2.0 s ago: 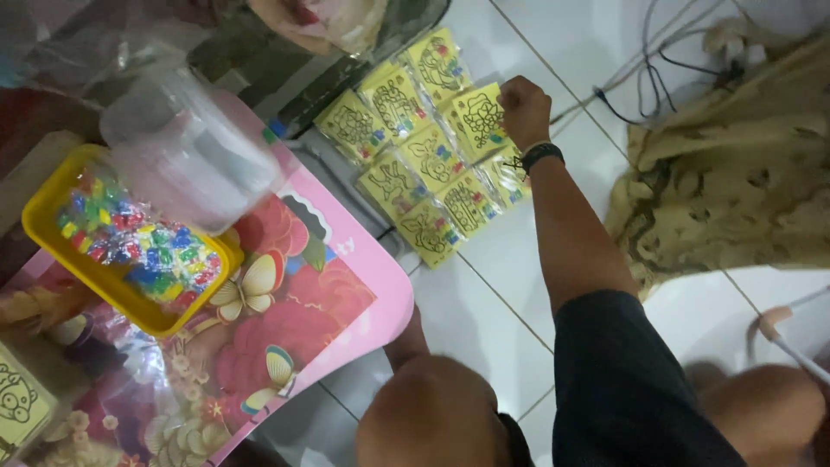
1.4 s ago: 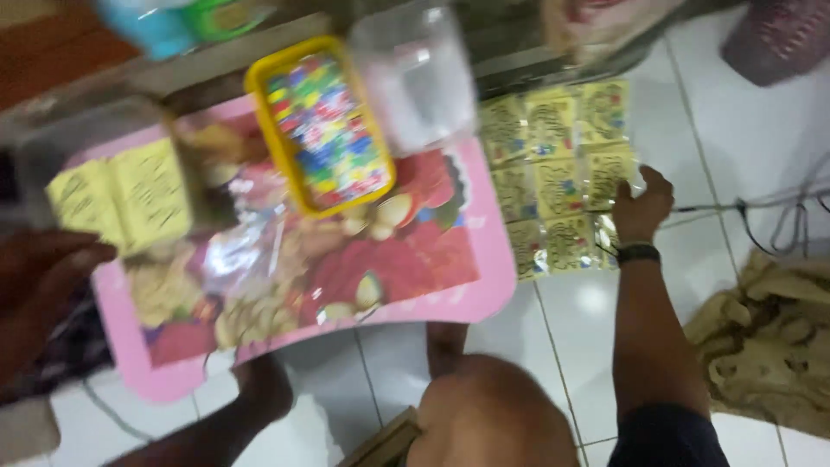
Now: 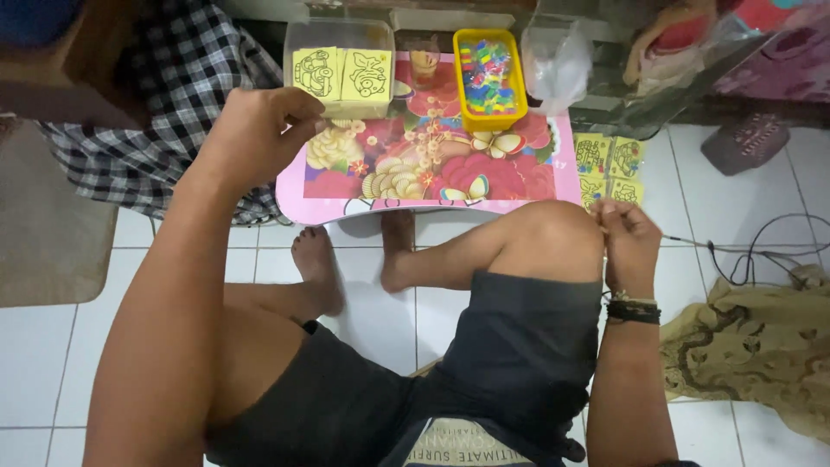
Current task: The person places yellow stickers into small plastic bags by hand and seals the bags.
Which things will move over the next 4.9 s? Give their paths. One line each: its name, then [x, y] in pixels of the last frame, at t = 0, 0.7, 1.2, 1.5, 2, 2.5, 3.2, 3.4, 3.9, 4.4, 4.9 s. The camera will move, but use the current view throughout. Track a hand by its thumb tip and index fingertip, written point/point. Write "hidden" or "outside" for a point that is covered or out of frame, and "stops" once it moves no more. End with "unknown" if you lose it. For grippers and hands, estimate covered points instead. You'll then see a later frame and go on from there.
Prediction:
small clear plastic bag: hidden hidden hidden hidden hidden [555, 78] [556, 62] [552, 70] [567, 58] [543, 30] [429, 54]
left hand: [314, 127]/[315, 111] [314, 124]/[315, 105] [342, 125]/[340, 125] [380, 157]/[365, 157] [338, 102]/[334, 102] [357, 98]/[347, 98] [352, 105]/[354, 103] [352, 104]/[353, 102] [352, 103]/[350, 103] [377, 77]/[378, 14] [422, 94]/[427, 88]
right hand: [607, 211]/[600, 207] [518, 226]/[513, 222] [519, 168]/[510, 152] [568, 72]/[566, 77] [530, 103]/[546, 85] [542, 88]/[553, 90] [558, 75]/[567, 67] [555, 86]/[559, 86] [575, 63]/[575, 69] [562, 26]/[558, 11] [448, 49]/[449, 39]

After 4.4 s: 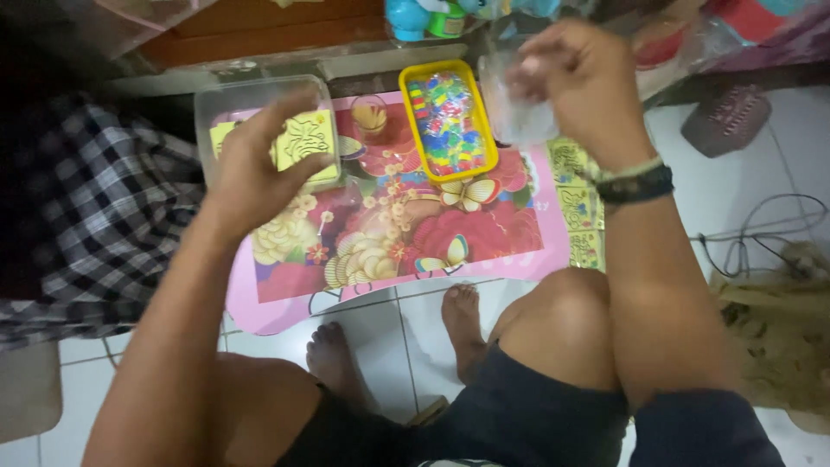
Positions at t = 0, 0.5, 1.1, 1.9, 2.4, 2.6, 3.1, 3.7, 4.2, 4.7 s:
small clear plastic bag: [512, 75] [383, 133] [367, 132] [206, 80] [154, 86] [147, 78] [220, 80] [374, 128] [407, 141] [401, 127]
yellow car sticker: [227, 139] [227, 139] [227, 139] [227, 139] [227, 139] [233, 151] [349, 41] [396, 52] [443, 82] [410, 124]
left hand: [325, 163]/[311, 95] [384, 174]/[388, 167] [375, 159]/[373, 151] [198, 114]/[194, 117] [145, 130]/[139, 124] [147, 121]/[143, 116] [230, 124]/[223, 119] [370, 151]/[368, 146] [387, 151]/[385, 145] [379, 153]/[377, 140]
right hand: [534, 68]/[528, 53] [406, 129]/[405, 117] [393, 136]/[395, 106] [346, 118]/[340, 107] [273, 155]/[274, 114] [267, 138]/[257, 110] [420, 21]/[420, 17] [448, 67]/[446, 67] [469, 86]/[464, 90] [442, 109]/[430, 110]

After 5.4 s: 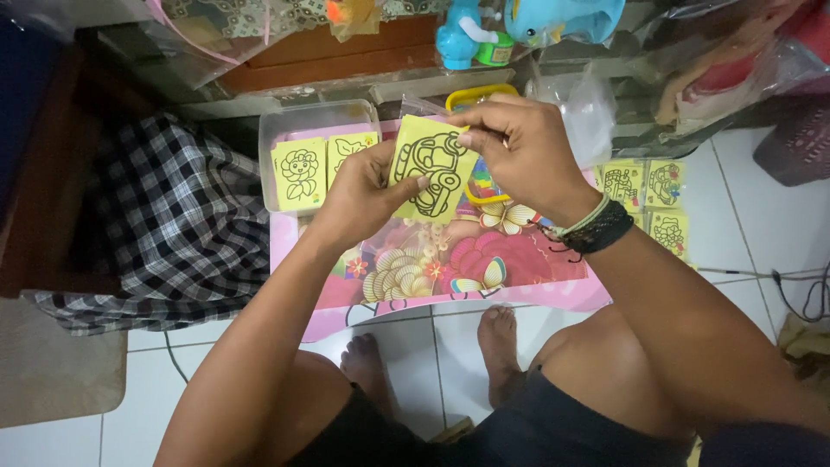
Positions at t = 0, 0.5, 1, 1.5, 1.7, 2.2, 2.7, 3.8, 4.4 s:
small clear plastic bag: [432, 156] [427, 151] [413, 147] [305, 97] [293, 87] [314, 87] [373, 104] [387, 126] [396, 126]
yellow car sticker: [432, 169] [426, 166] [410, 157] [304, 109] [288, 98] [307, 94] [371, 118] [388, 137] [400, 138]
yellow car sticker: hidden [440, 138] [495, 59] [370, 156] [338, 173] [354, 134] stops
small multicolored sand packet: hidden hidden hidden hidden hidden hidden [494, 144] [425, 165] [429, 168]
left hand: [427, 184]/[425, 168] [420, 180]/[424, 160] [397, 174]/[400, 156] [307, 127]/[302, 113] [295, 117]/[287, 99] [310, 110]/[306, 97] [371, 136]/[367, 119] [383, 154]/[380, 142] [401, 155]/[392, 145]
right hand: [462, 136]/[448, 123] [461, 141]/[464, 135] [573, 51]/[575, 42] [406, 145]/[404, 129] [384, 141]/[377, 135] [479, 117]/[476, 121] [487, 161]/[495, 141] [436, 171]/[427, 166] [431, 164]/[425, 156]

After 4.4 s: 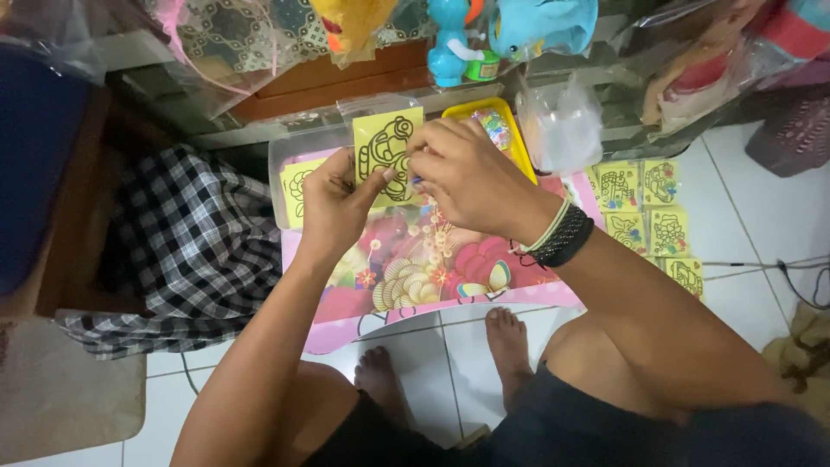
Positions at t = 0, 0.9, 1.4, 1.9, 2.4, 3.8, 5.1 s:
small clear plastic bag: [385, 147] [386, 166] [397, 167] [399, 166] [397, 168] [394, 187] [319, 161]
yellow car sticker: [388, 157] [383, 170] [396, 174] [398, 174] [398, 176] [399, 205] [327, 183]
small multicolored sand packet: [418, 183] [400, 195] [440, 127] [416, 163] [414, 185] [419, 210] [349, 189]
left hand: [392, 173]/[383, 164] [387, 186]/[363, 192] [393, 186]/[383, 170] [402, 189]/[390, 177] [398, 189]/[390, 178] [382, 170]/[394, 154] [310, 155]/[311, 153]
right hand: [418, 179]/[413, 172] [391, 200]/[401, 195] [440, 119]/[442, 119] [424, 153]/[416, 144] [420, 169]/[413, 167] [422, 151]/[421, 149] [430, 143]/[423, 140]

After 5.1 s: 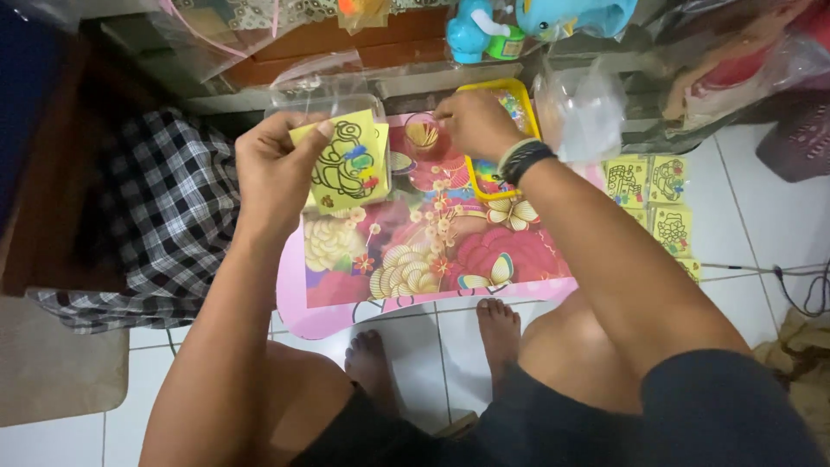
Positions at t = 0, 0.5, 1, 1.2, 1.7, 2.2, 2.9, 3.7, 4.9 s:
small clear plastic bag: [333, 136] [344, 148] [340, 141] [343, 140] [375, 137] [421, 160] [416, 166] [398, 167] [393, 162]
yellow car sticker: [341, 161] [349, 167] [343, 165] [347, 162] [375, 159] [417, 175] [414, 180] [399, 181] [397, 179]
small multicolored sand packet: [364, 169] [368, 177] [361, 171] [367, 167] [388, 167] [427, 181] [420, 188] [406, 186] [412, 187]
wooden toothpick: hidden hidden hidden [425, 126] [467, 78] [476, 128] [467, 124] [420, 153] hidden
left hand: [325, 128]/[325, 126] [341, 143]/[341, 134] [339, 134]/[337, 130] [343, 131]/[339, 127] [374, 134]/[366, 131] [421, 158]/[411, 147] [415, 168]/[409, 160] [399, 168]/[391, 159] [394, 154]/[396, 138]
right hand: [447, 124]/[439, 121] [418, 136]/[415, 140] [429, 131]/[427, 129] [430, 121]/[420, 117] [489, 67]/[496, 42] [483, 126]/[473, 113] [491, 109]/[482, 95] [440, 151]/[424, 139] [426, 123]/[419, 138]

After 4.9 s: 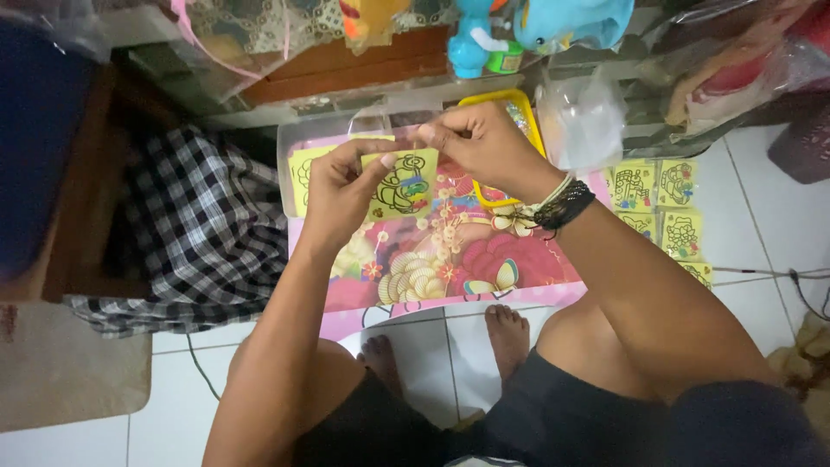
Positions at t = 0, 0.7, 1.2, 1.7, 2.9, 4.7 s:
small clear plastic bag: [397, 169] [404, 163] [421, 141] [396, 152] [409, 161] [660, 275]
yellow car sticker: [401, 184] [409, 180] [426, 165] [403, 171] [409, 161] [660, 275]
small multicolored sand packet: [415, 192] [423, 192] [435, 178] [412, 183] [422, 176] hidden
left hand: [398, 161]/[399, 145] [374, 147]/[395, 147] [366, 143]/[313, 85] [389, 158]/[379, 123] [380, 152]/[374, 155] unknown
right hand: [427, 131]/[421, 145] [427, 139]/[427, 138] [450, 105]/[449, 115] [423, 137]/[427, 67] [436, 143]/[438, 134] [655, 271]/[655, 272]

